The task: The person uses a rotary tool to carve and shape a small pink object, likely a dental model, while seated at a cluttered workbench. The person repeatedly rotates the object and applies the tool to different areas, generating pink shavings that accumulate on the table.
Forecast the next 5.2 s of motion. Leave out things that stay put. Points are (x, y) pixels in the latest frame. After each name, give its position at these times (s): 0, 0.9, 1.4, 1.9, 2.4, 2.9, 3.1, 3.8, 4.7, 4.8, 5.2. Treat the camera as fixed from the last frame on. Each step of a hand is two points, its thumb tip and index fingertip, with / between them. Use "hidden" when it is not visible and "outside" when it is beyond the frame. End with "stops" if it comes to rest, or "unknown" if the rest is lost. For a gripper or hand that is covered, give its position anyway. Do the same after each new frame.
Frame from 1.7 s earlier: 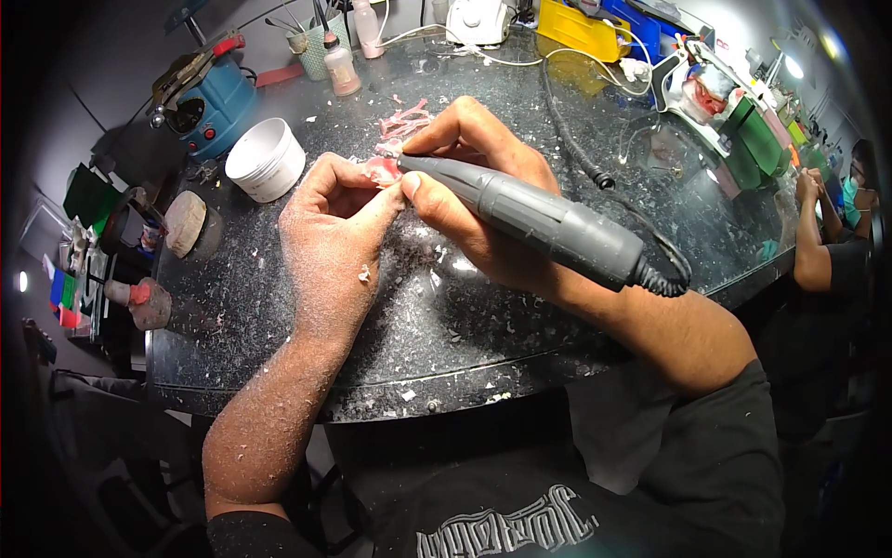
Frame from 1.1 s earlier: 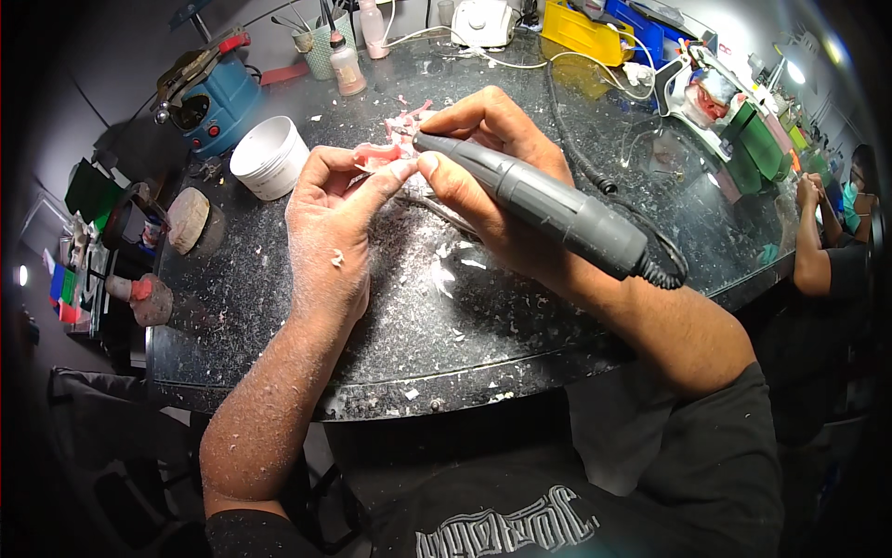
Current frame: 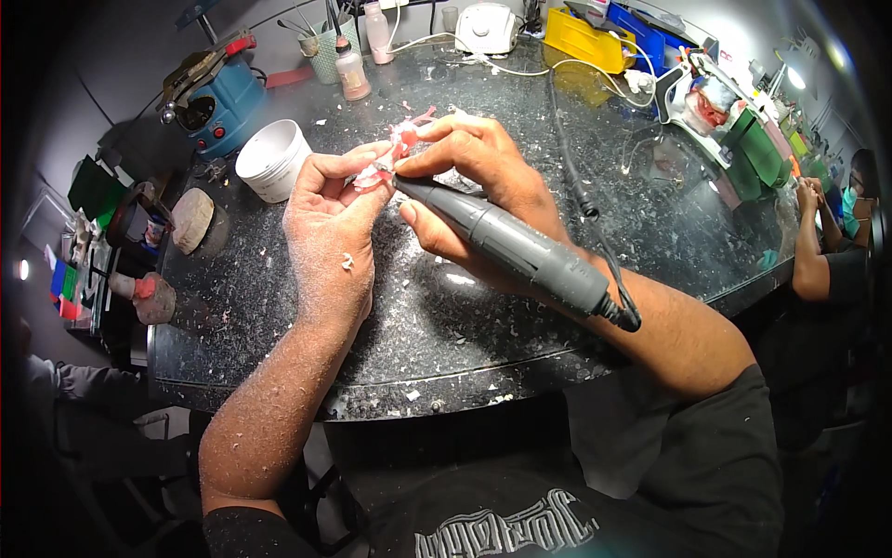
gray rotary tool: (513, 247) (513, 255) (511, 251) (511, 249) (514, 243) (516, 247) (514, 248) (514, 249) (547, 180) (547, 177) (556, 175)
pink dental model: (386, 159) (390, 161) (389, 160) (388, 159) (384, 160) (385, 162) (385, 161) (386, 161) (420, 152) (429, 167) (447, 147)
left hand: (387, 178)/(365, 159) (387, 182)/(372, 167) (386, 179)/(372, 165) (383, 174)/(367, 162) (382, 175)/(367, 164) (382, 177)/(369, 168) (385, 175)/(370, 168) (382, 177)/(369, 168) (422, 164)/(399, 155) (439, 184)/(413, 163) (439, 169)/(445, 153)
right hand: (411, 220)/(410, 175) (411, 226)/(405, 181) (410, 229)/(402, 184) (413, 223)/(406, 177) (413, 222)/(403, 179) (406, 231)/(402, 184) (411, 225)/(405, 180) (408, 231)/(400, 184) (448, 150)/(454, 115) (447, 160)/(450, 124) (459, 149)/(462, 108)

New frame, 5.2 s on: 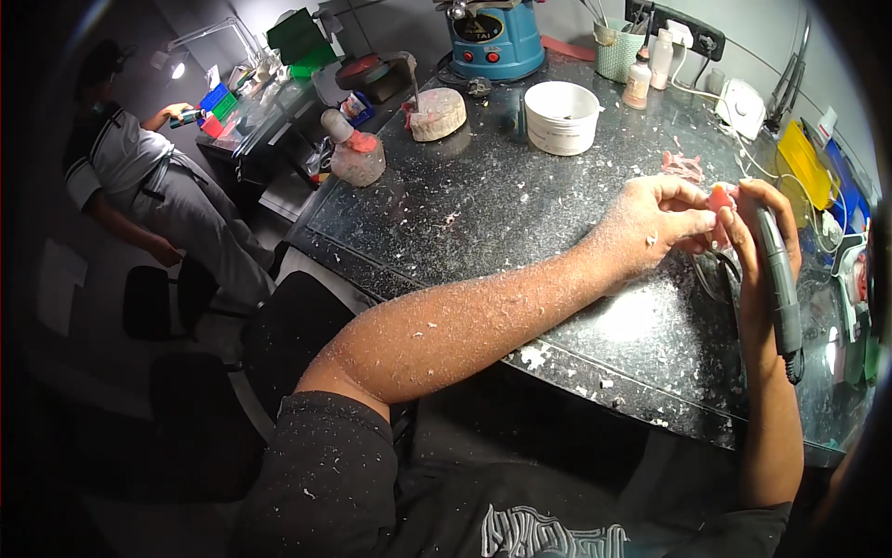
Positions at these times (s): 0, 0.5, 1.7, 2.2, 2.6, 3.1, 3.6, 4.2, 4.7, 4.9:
gray rotary tool: (778, 276) (776, 263) (778, 285) (771, 292) stops
pink dental model: (721, 206) (714, 201) (676, 175) stops
left hand: (712, 220)/(712, 208) (709, 213)/(707, 197) (665, 166)/(669, 171) stops
right hand: (729, 214)/(743, 185) (723, 216)/(731, 184) (731, 223)/(731, 201) (722, 225)/(725, 206) stops

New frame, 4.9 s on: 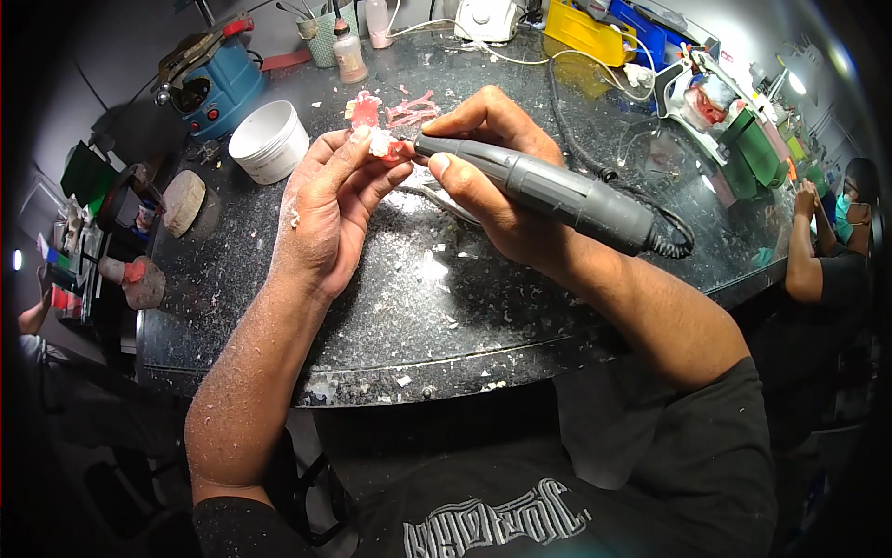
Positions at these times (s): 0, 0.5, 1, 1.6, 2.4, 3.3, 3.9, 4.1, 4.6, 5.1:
gray rotary tool: (548, 187) (559, 166) (547, 182) (547, 185) (544, 184) stops

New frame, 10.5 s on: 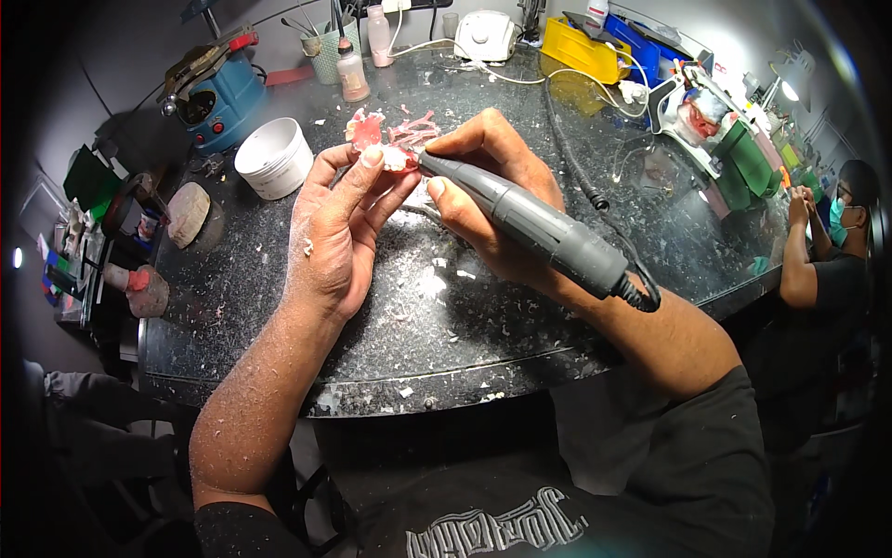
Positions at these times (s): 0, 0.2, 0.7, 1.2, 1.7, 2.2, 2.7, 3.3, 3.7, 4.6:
gray rotary tool: (535, 223) (538, 224) (532, 225) (533, 224) (524, 225) (545, 184) (546, 181) (553, 178) (534, 193) (530, 190)
pink dental model: (381, 146) (381, 146) (378, 145) (380, 146) (378, 151) (393, 150) (437, 157) (404, 155) (410, 151) (389, 162)
left hand: (368, 155)/(369, 151) (373, 157)/(367, 152) (372, 157)/(369, 154) (378, 159)/(370, 156) (385, 169)/(365, 158) (388, 169)/(375, 145) (394, 168)/(411, 149) (405, 176)/(404, 146) (417, 184)/(404, 150) (395, 173)/(375, 152)
right hand: (433, 194)/(440, 157) (432, 193)/(438, 155) (432, 190)/(436, 154) (433, 193)/(436, 155) (424, 190)/(430, 155) (435, 158)/(442, 115) (457, 141)/(459, 96) (446, 145)/(446, 97) (429, 181)/(428, 127) (442, 160)/(437, 113)

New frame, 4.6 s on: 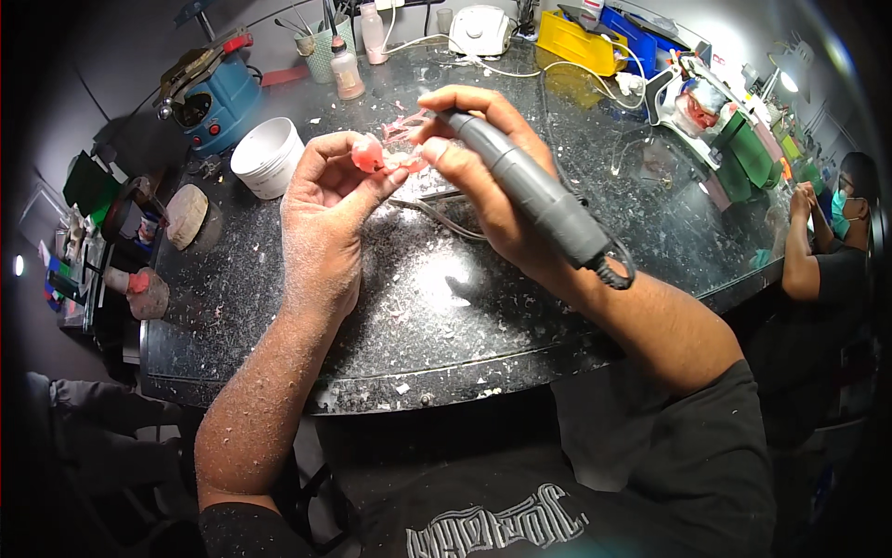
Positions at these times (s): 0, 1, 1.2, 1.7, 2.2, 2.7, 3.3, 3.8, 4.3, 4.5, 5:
gray rotary tool: (525, 183) (538, 213) (537, 211) (538, 210) (536, 209) (532, 211) (539, 208) (535, 208) (535, 209) (535, 206) (532, 212)
pink dental model: (383, 158) (375, 158) (375, 160) (374, 164) (373, 167) (369, 169) (376, 161) (372, 166) stops
left hand: (390, 169)/(369, 147) (389, 173)/(362, 163) (390, 176)/(362, 169) (390, 174)/(361, 171) (389, 176)/(360, 173) stops
right hand: (435, 154)/(429, 107) (421, 178)/(421, 153) (422, 178)/(421, 153) (418, 181)/(420, 153) (417, 183)/(418, 157) (418, 185)/(415, 159) (421, 178)/(421, 155) (420, 184)/(419, 157) (417, 191)/(421, 161) (414, 195)/(422, 164) (413, 197)/(418, 165)

